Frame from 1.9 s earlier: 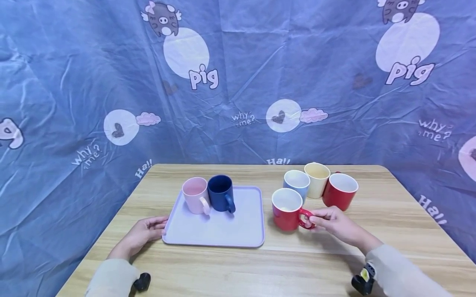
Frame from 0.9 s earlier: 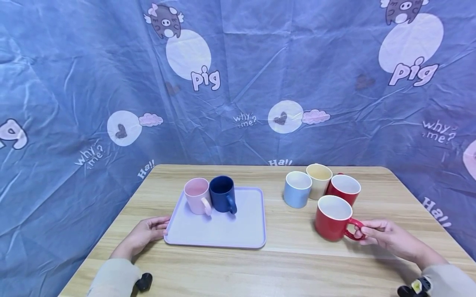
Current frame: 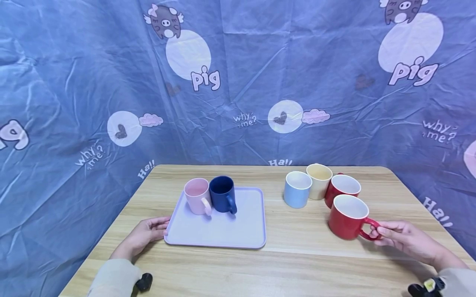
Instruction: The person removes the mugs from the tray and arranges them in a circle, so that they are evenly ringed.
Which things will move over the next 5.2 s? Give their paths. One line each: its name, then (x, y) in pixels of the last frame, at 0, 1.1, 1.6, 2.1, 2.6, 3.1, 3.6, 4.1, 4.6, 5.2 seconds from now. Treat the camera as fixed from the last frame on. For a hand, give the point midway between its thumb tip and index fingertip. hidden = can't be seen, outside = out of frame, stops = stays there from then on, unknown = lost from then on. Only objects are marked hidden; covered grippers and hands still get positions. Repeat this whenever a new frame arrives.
right hand: (384, 233) (392, 230) (396, 212) (400, 190) (377, 168) (334, 163) (295, 172) (266, 190) (250, 203) (236, 207)

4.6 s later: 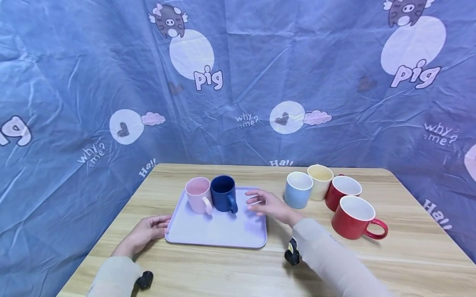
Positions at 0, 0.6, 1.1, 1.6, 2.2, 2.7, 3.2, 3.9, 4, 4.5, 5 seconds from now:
dark blue mug: (224, 193) (224, 193) (223, 194) (223, 195) (232, 190) (248, 195) (266, 207) (297, 219) (301, 221) (320, 224) (329, 228)
right hand: (251, 203) (237, 207) (234, 207) (234, 207) (245, 205) (265, 211) (288, 223) (322, 238) (326, 240) (347, 246) (357, 250)

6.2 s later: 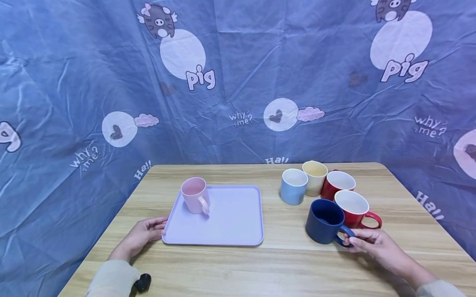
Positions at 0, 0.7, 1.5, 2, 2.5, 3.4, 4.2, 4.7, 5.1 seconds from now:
pink mug: (195, 196) (195, 196) (195, 196) (195, 196) (195, 196) (195, 196) (194, 194) (195, 196) (204, 192)
right hand: (355, 240) (365, 220) (325, 181) (281, 183) (244, 200) (215, 206) (203, 210) (204, 211) (212, 207)

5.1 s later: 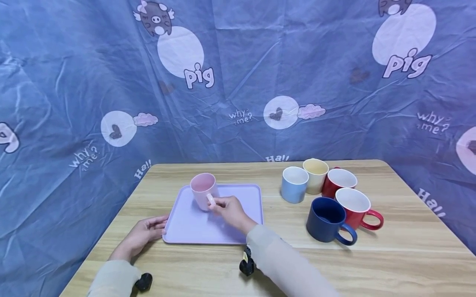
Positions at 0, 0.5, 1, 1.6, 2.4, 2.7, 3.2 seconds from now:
pink mug: (205, 191) (220, 185) (239, 189) (261, 196) (287, 204) (292, 205) (296, 205)
right hand: (212, 207) (228, 204) (247, 208) (271, 217) (292, 225) (296, 226) (301, 226)

